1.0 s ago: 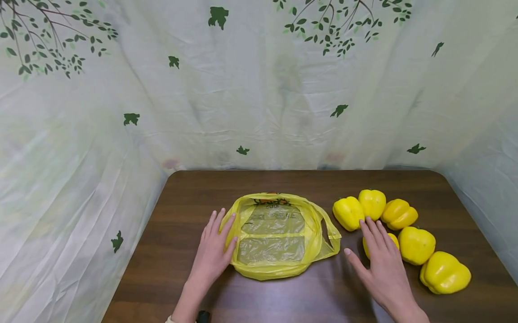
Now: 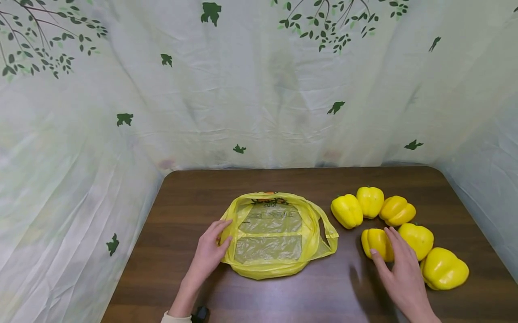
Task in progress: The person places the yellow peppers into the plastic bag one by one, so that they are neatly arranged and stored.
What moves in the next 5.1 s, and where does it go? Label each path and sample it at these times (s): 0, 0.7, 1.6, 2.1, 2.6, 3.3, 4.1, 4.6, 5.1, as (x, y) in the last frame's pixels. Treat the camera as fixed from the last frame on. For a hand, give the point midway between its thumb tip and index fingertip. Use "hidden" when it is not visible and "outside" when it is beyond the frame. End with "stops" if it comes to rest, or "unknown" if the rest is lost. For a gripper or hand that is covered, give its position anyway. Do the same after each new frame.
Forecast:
yellow bell pepper: (378, 244) (379, 244) (374, 242) (374, 243) (372, 241) (347, 233) (323, 229) (316, 228) (309, 225)
right hand: (366, 237) (371, 235) (368, 236) (368, 237) (367, 234) (341, 227) (317, 225) (310, 223) (303, 221)

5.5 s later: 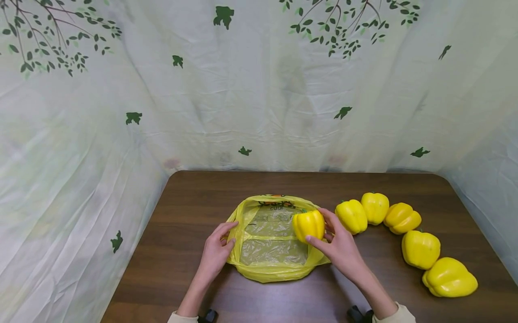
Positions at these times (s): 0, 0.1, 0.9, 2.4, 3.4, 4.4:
yellow bell pepper: (308, 226) (307, 226) (295, 221) (276, 217) (268, 216) (262, 215)
right hand: (301, 222) (299, 222) (286, 218) (264, 215) (254, 216) (250, 210)

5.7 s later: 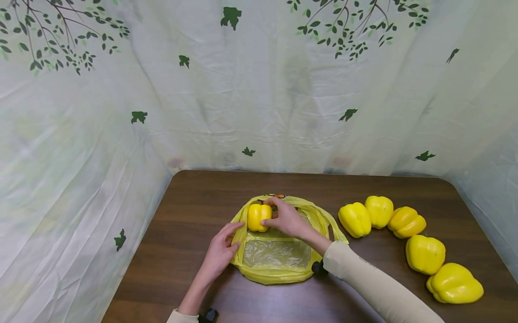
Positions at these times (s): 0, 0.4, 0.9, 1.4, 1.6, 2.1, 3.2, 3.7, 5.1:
right hand: (251, 212) (251, 211) (256, 213) (263, 216) (265, 220) (280, 226) (308, 236) (323, 242) (379, 251)

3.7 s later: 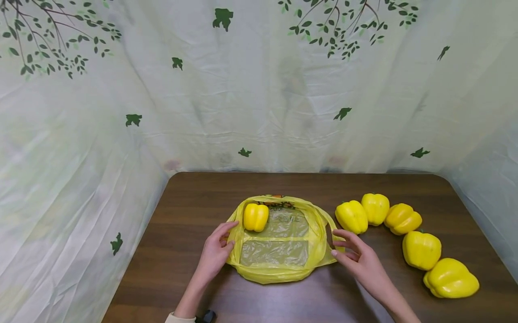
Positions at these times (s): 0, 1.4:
right hand: (320, 241) (376, 248)

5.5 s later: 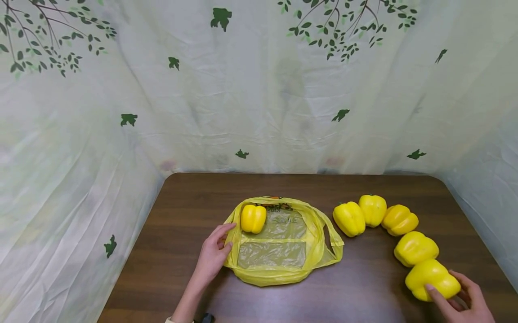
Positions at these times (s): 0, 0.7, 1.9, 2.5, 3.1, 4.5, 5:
yellow bell pepper: hidden (410, 267) (368, 248) (345, 241) (328, 236) (303, 230) (295, 227)

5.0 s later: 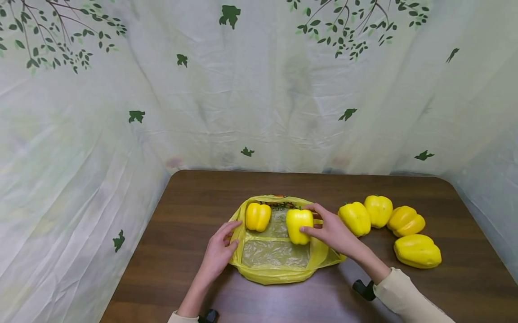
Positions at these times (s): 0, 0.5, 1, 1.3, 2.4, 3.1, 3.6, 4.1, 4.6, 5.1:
yellow bell pepper: (299, 226) (292, 225) (287, 222) (285, 218) stops
right hand: (290, 218) (282, 216) (276, 213) (273, 211) (269, 209) (272, 208) (280, 213) (291, 224) (306, 231) (322, 242)

